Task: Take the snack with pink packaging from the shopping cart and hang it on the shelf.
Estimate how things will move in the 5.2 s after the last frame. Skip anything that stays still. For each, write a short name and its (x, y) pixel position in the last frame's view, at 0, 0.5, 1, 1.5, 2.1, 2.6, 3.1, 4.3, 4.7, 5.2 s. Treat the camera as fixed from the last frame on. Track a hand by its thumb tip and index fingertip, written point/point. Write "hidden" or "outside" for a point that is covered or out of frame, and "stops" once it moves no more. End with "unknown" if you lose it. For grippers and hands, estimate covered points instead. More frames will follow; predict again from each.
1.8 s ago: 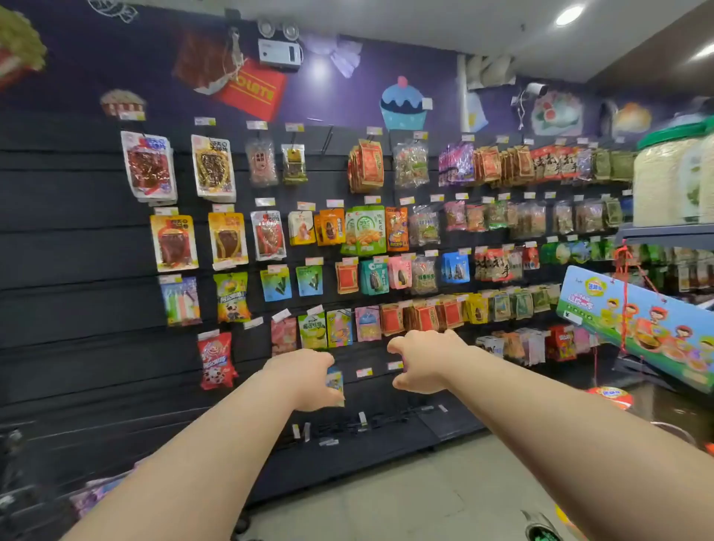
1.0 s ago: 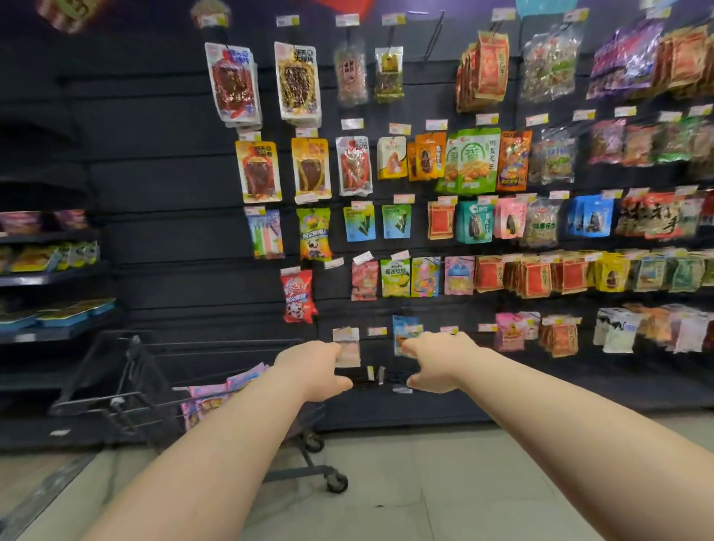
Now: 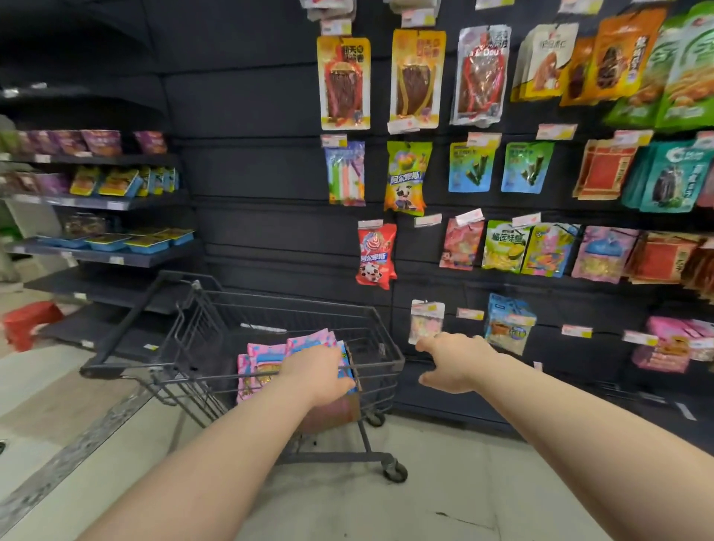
pink candy bag: (311, 344) (311, 344) (311, 344) (311, 344) (311, 344) (311, 344) (310, 360) (322, 303) (347, 288) (400, 287)
pink candy bag: (266, 364) (266, 364) (266, 364) (266, 364) (266, 364) (266, 364) (270, 364) (278, 310) (301, 291) (351, 278)
left hand: (352, 376)/(339, 359) (317, 343)/(310, 331) (319, 318)/(307, 311) (298, 326)/(284, 325) (271, 336)/(262, 335) (267, 353)/(260, 355) (264, 362)/(255, 370) (270, 311)/(269, 316) (292, 292)/(293, 293) (342, 278)/(342, 276)
right hand: (417, 373)/(414, 343) (364, 337)/(365, 320) (357, 311)/(351, 301) (339, 310)/(334, 304) (315, 322)/(314, 317) (315, 340)/(318, 336) (320, 350)/(329, 348) (327, 295)/(329, 297) (354, 281)/(357, 282) (412, 280)/(415, 282)

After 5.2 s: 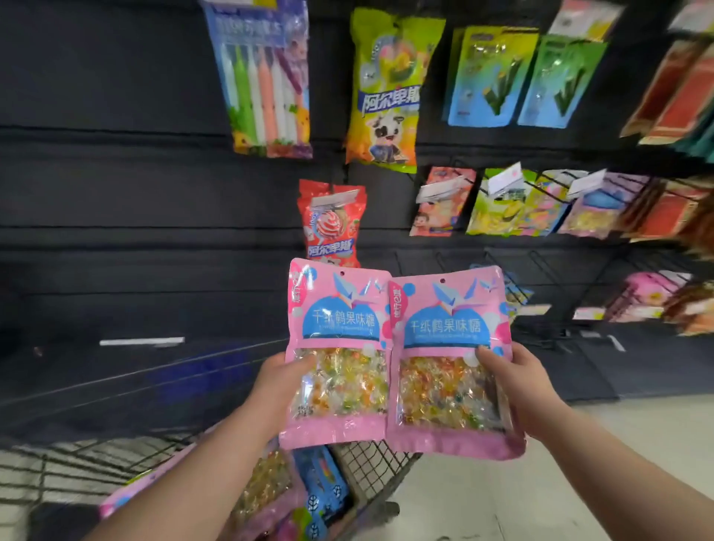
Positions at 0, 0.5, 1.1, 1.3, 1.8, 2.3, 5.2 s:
pink candy bag: (451, 364) outside outside outside outside outside outside
pink candy bag: (339, 354) (563, 388) outside outside outside outside hidden
left hand: (318, 356)/(320, 356) (557, 381)/(548, 375) outside outside outside outside unknown
right hand: (476, 349)/(476, 349) outside outside outside outside outside outside

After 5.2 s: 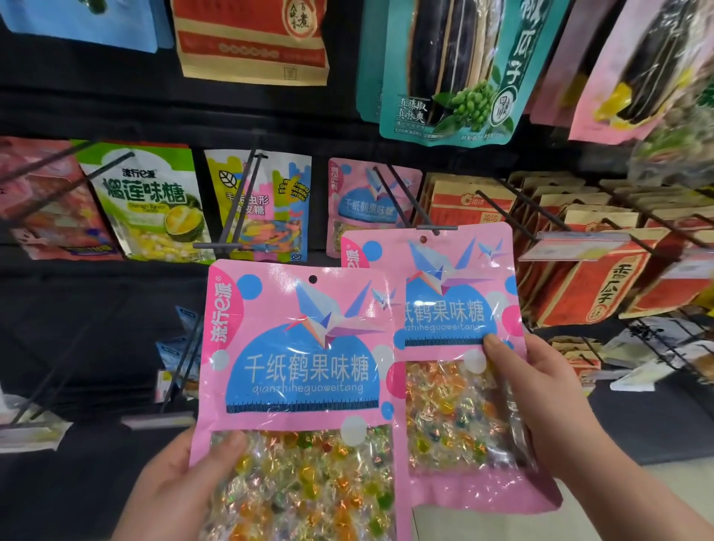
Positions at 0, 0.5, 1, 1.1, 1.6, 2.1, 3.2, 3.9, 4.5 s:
pink candy bag: (457, 368) (465, 370) (448, 342) (438, 327) (413, 257) (388, 193) stops
pink candy bag: hidden hidden (295, 423) (304, 419) (350, 404) (424, 378) (429, 355) (428, 346) (394, 281)
right hand: (481, 336)/(471, 346) (493, 323)/(484, 321) (465, 308)/(462, 308) (458, 300)/(456, 302) (443, 284)/(451, 281) (461, 329)/(460, 320) (462, 300)/(461, 300) (448, 285)/(450, 291) (423, 258)/(440, 268)

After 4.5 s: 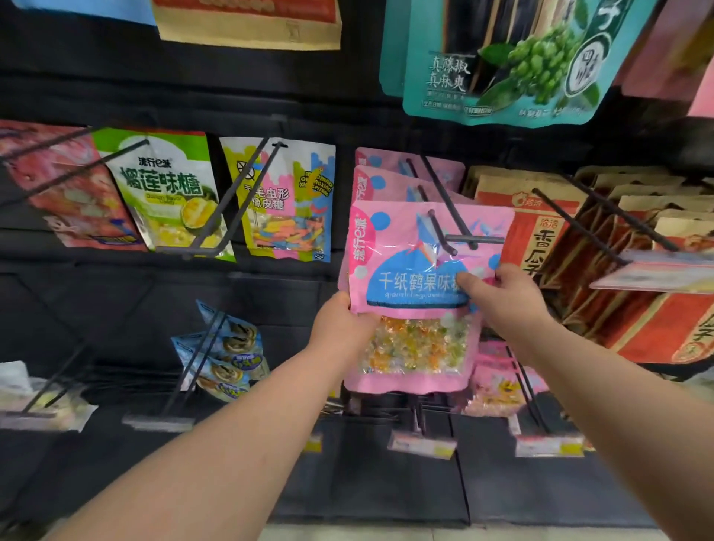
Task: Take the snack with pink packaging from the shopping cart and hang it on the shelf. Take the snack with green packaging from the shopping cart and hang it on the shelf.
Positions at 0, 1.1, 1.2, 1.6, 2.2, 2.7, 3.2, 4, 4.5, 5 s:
pink candy bag: (419, 297) (410, 270) stops
left hand: (375, 312)/(372, 302) (298, 380)/(276, 278) (270, 405)/(247, 287) outside/(60, 402) unknown
right hand: (457, 270)/(478, 284) (368, 383)/(402, 307) (343, 410)/(382, 319) outside/(270, 402) unknown

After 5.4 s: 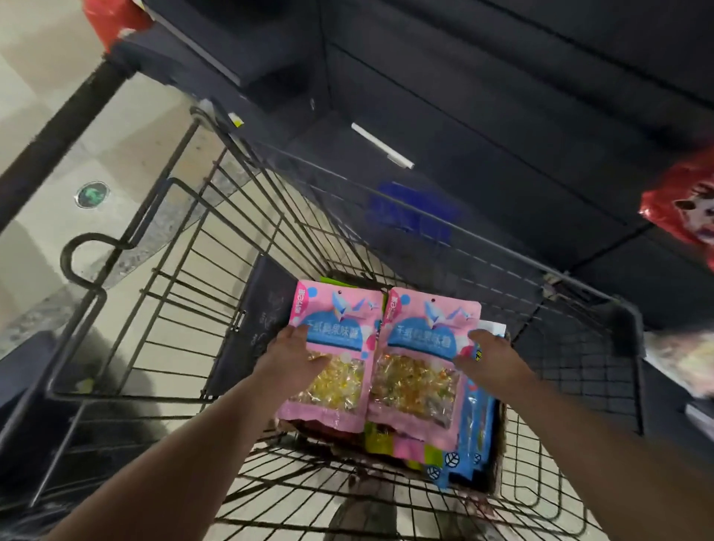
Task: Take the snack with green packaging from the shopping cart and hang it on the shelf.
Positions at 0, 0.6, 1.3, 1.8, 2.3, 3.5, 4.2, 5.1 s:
pink candy bag: (423, 367) (422, 369) (429, 386) (523, 386) outside hidden hidden hidden
pink candy bag: (332, 355) (329, 356) (341, 372) (385, 346) (554, 389) hidden hidden hidden
left hand: (328, 355)/(302, 321) (319, 330)/(302, 319) (322, 337)/(322, 337) (362, 294)/(369, 293) (567, 301)/(576, 319) unknown
right hand: (455, 356)/(469, 333) (452, 330)/(471, 318) (468, 330)/(463, 340) (578, 323)/(571, 343) outside unknown

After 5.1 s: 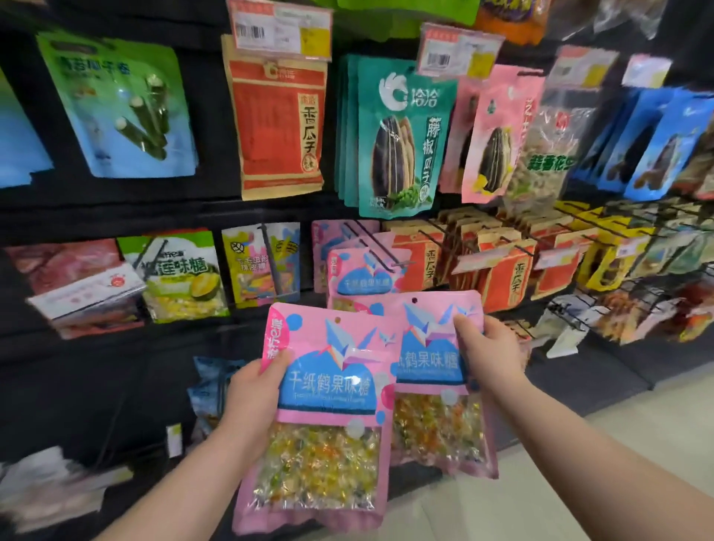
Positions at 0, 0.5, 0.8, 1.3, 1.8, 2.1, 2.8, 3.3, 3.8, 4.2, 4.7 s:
pink candy bag: (437, 383) (430, 335) (423, 326) (407, 309) (376, 253) stops
pink candy bag: (325, 417) (361, 392) (361, 383) (364, 373) (388, 364) (410, 342) (403, 332) (383, 308) (375, 290) (381, 289) (381, 289)
left hand: (293, 350)/(303, 360) (319, 350)/(329, 355) (317, 344)/(325, 350) (323, 337)/(332, 342) (348, 330)/(355, 336) (371, 312)/(377, 317) (363, 300)/(371, 306) (350, 284)/(355, 289) (348, 280)/(334, 283) (362, 318)/(336, 292) (297, 375)/(257, 340)
right hand: (456, 314)/(455, 332) (429, 285)/(430, 296) (422, 276)/(424, 291) (408, 267)/(410, 278) (429, 275)/(414, 292) (429, 296)/(426, 301) (417, 281)/(418, 284) (398, 266)/(398, 273) (399, 274)/(410, 261) (391, 313)/(390, 282) (332, 358)/(326, 320)

